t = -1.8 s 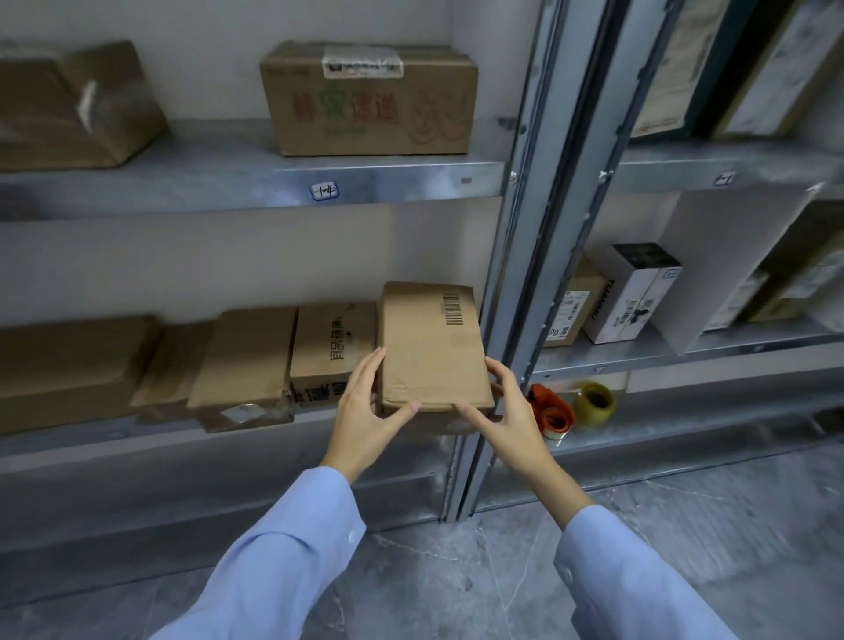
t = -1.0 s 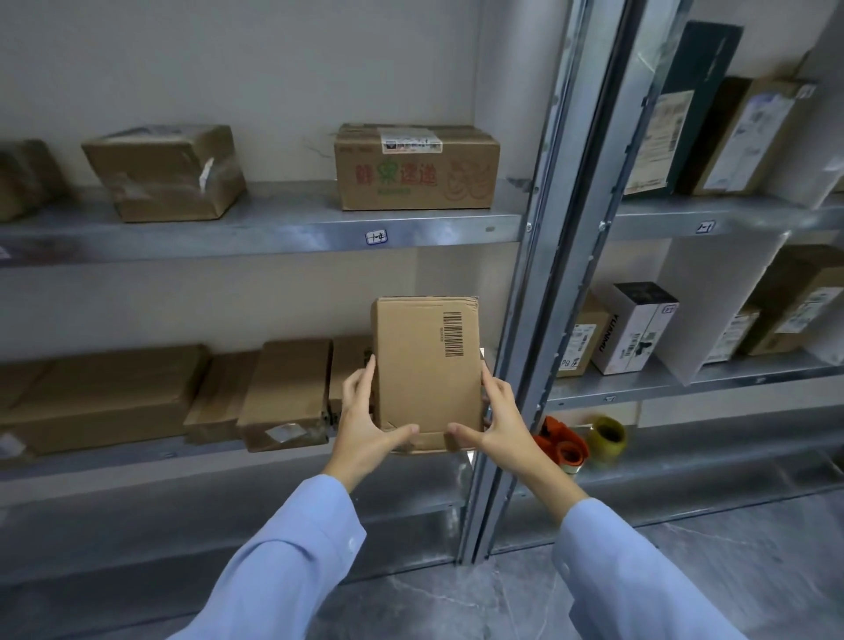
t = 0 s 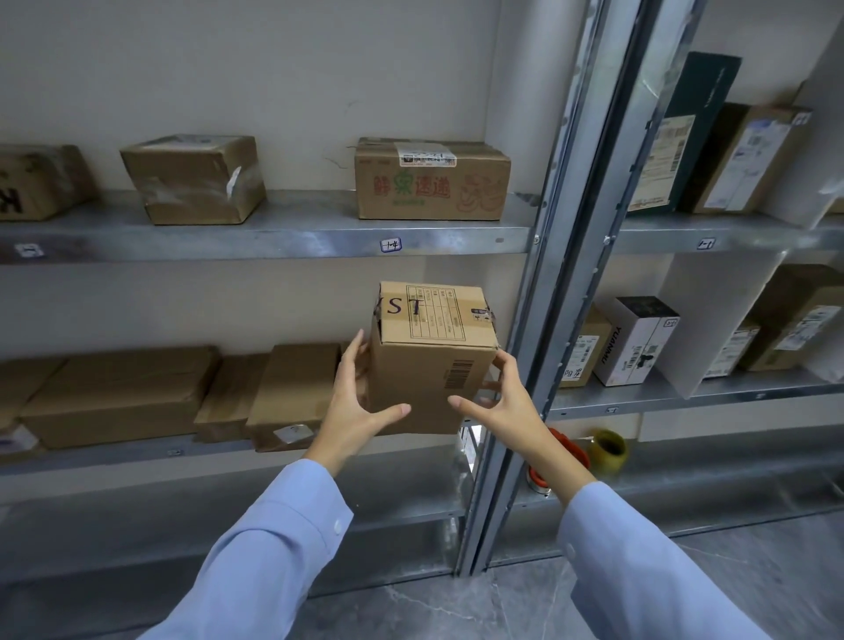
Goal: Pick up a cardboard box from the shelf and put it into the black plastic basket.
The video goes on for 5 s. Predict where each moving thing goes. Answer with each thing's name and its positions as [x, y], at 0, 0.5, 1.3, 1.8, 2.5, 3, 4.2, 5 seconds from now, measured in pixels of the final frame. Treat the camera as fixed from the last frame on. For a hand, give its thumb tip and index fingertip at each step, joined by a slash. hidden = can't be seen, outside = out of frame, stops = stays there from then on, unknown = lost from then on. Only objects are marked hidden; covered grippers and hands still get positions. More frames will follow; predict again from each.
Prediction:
cardboard box with white handwritten label: [433, 354] [435, 358] [428, 344] [440, 333] [461, 380] [454, 387] [464, 376] [464, 376]
left hand: [411, 404]/[365, 332] [416, 400]/[378, 343] [411, 404]/[377, 361] [417, 408]/[390, 347] [449, 421]/[423, 376] [446, 417]/[424, 386] [383, 401]/[354, 363] [357, 403]/[337, 370]
right hand: [448, 399]/[486, 342] [448, 404]/[480, 347] [452, 402]/[474, 353] [463, 404]/[492, 341] [484, 413]/[499, 372] [481, 412]/[497, 383] [418, 396]/[429, 359] [390, 402]/[406, 359]

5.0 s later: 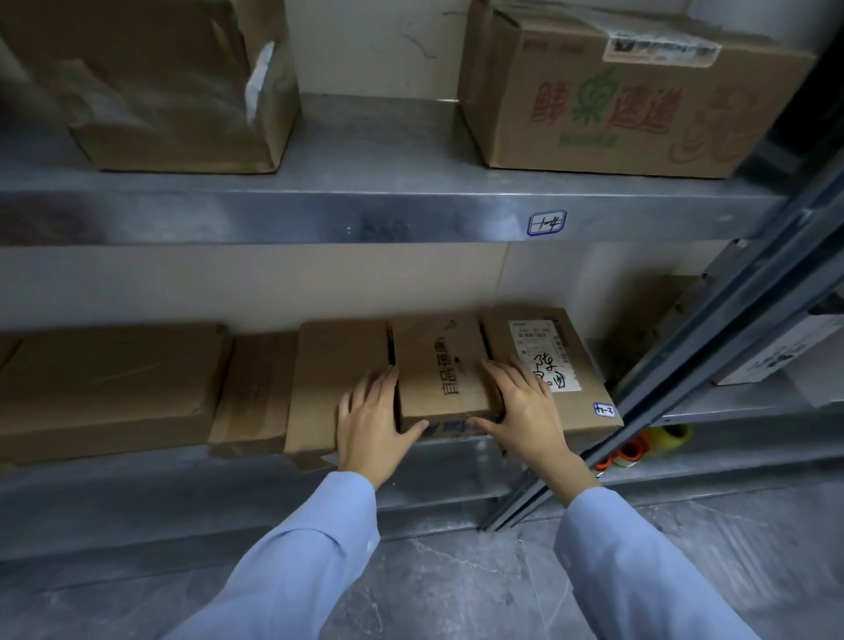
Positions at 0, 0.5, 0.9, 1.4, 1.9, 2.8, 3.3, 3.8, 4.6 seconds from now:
square cardboard box with blue note: [443, 373] [443, 372] [443, 371] [444, 365] [455, 337] [456, 358] [459, 353] [456, 328] [424, 353]
left hand: [425, 419]/[395, 369] [423, 414]/[396, 362] [419, 415]/[393, 366] [419, 411]/[392, 359] [428, 389]/[400, 336] [436, 426]/[375, 347] [440, 422]/[368, 336] [437, 418]/[379, 348] [394, 416]/[362, 335]
right hand: [467, 418]/[487, 357] [472, 414]/[486, 353] [465, 417]/[490, 353] [468, 408]/[488, 345] [484, 390]/[509, 324] [495, 408]/[523, 326] [490, 424]/[528, 311] [487, 414]/[532, 315] [509, 424]/[511, 345]

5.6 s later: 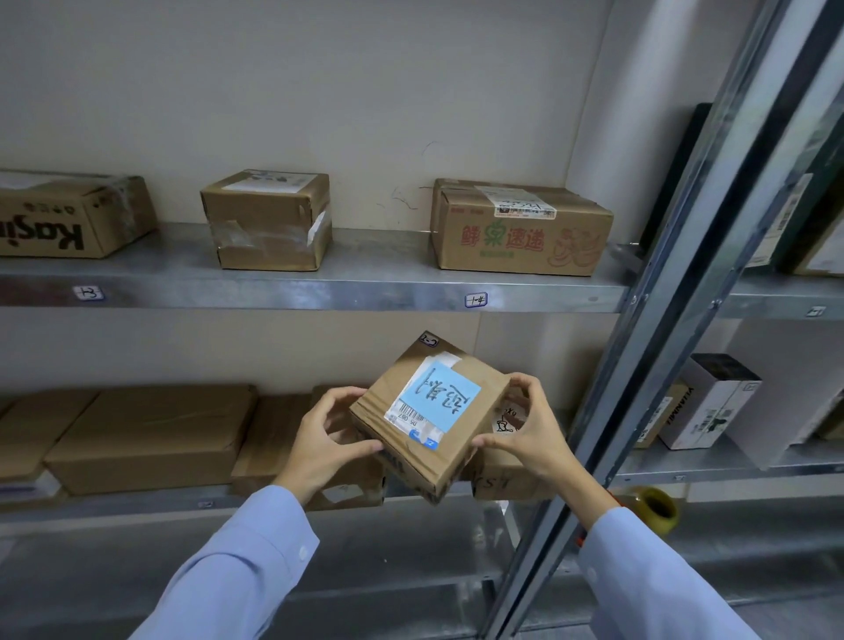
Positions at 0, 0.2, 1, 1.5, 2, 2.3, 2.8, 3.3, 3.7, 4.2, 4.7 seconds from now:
square cardboard box with blue note: [430, 413] [439, 411] [428, 386] [403, 390] [404, 407] [420, 410] [436, 417] [446, 441] [492, 486] outside hidden
left hand: [385, 441]/[368, 395] [385, 437]/[366, 393] [406, 444]/[368, 378] [374, 437]/[343, 381] [371, 449]/[348, 388] [370, 437]/[345, 387] [386, 454]/[357, 382] [426, 538]/[386, 426] [446, 566]/[432, 466] outside unknown
right hand: [468, 445]/[499, 383] [475, 446]/[511, 389] [464, 426]/[486, 386] [471, 436]/[467, 398] [450, 467]/[483, 366] [465, 456]/[482, 384] [467, 478]/[483, 393] [467, 518]/[493, 434] [488, 575]/[557, 491] outside unknown

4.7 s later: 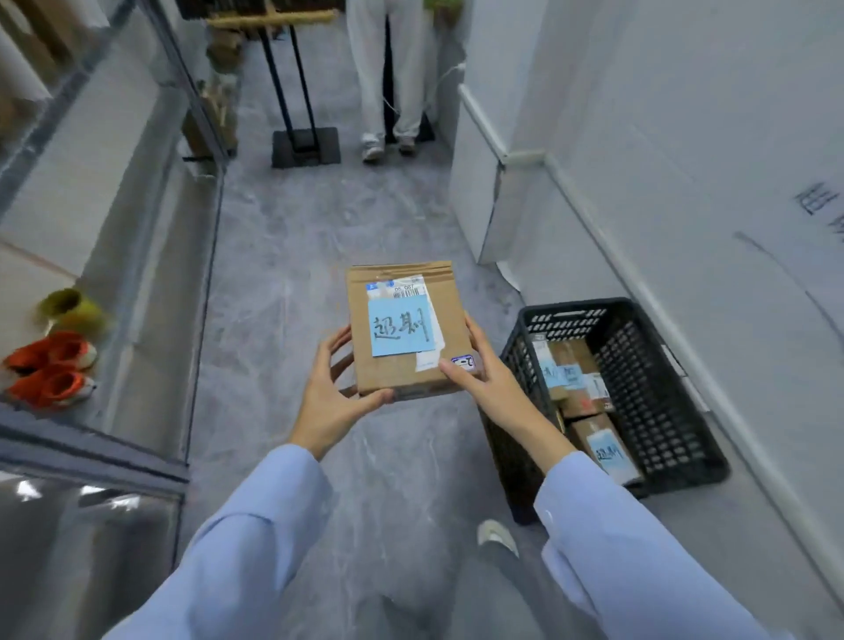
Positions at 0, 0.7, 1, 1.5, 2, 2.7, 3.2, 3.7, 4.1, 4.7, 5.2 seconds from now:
square cardboard box with blue note: [411, 329] [616, 342] [625, 349] [581, 350] [590, 345] hidden hidden hidden hidden hidden hidden
left hand: [393, 396]/[357, 327] [580, 372]/[565, 335] [574, 355]/[554, 331] [550, 357]/[531, 338] [545, 348]/[526, 328] [310, 380]/[250, 362] unknown
right hand: [438, 359]/[459, 311] [643, 360]/[651, 340] [646, 361]/[653, 346] [603, 363]/[607, 350] [597, 358]/[596, 339] [363, 343]/[334, 293] outside unknown

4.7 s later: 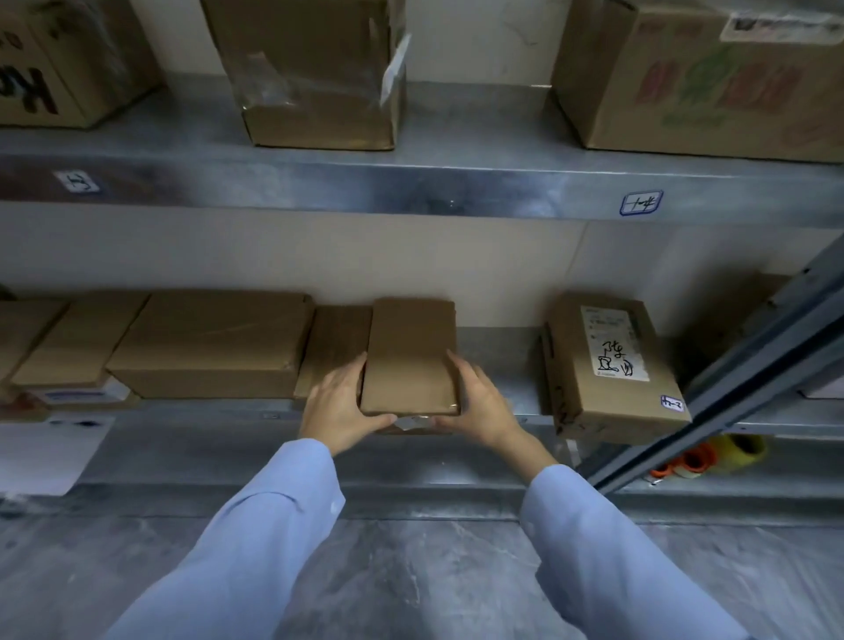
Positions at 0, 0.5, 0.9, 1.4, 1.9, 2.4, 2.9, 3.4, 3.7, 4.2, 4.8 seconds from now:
rectangular cardboard box with blue note: [411, 362] [415, 358] [416, 354] [422, 352] [431, 344] [432, 354] [435, 331] [441, 325] [438, 331] [434, 326] [430, 342]
left hand: [396, 413]/[364, 348] [398, 412]/[368, 346] [396, 420]/[367, 341] [396, 403]/[356, 319] [400, 393]/[366, 319] [406, 404]/[369, 322] [408, 393]/[370, 327] [407, 395]/[378, 331] [402, 401]/[374, 333] [384, 395]/[362, 337] [344, 394]/[345, 336]
right hand: [427, 423]/[451, 348] [430, 420]/[453, 349] [431, 409]/[464, 344] [436, 417]/[487, 326] [440, 395]/[481, 330] [439, 398]/[472, 351] [445, 400]/[495, 340] [454, 362]/[488, 347] [457, 361]/[488, 354] [473, 369]/[498, 328] [466, 386]/[531, 302]

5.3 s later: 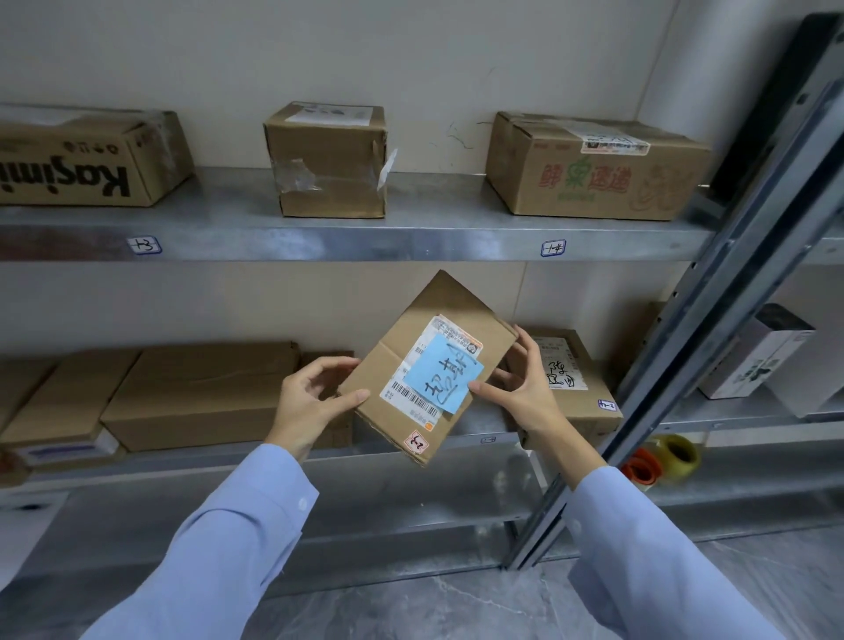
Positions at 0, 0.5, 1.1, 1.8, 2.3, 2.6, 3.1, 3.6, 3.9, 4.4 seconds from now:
rectangular cardboard box with blue note: [429, 367] [456, 372] [451, 379] [482, 426] outside outside hidden hidden hidden hidden
left hand: [369, 397]/[359, 364] [406, 422]/[388, 371] [392, 404]/[372, 374] [424, 465]/[397, 393] outside/[608, 604] outside unknown
right hand: [467, 390]/[505, 329] [494, 393]/[525, 342] [486, 410]/[523, 355] [512, 470]/[559, 433] outside outside unknown

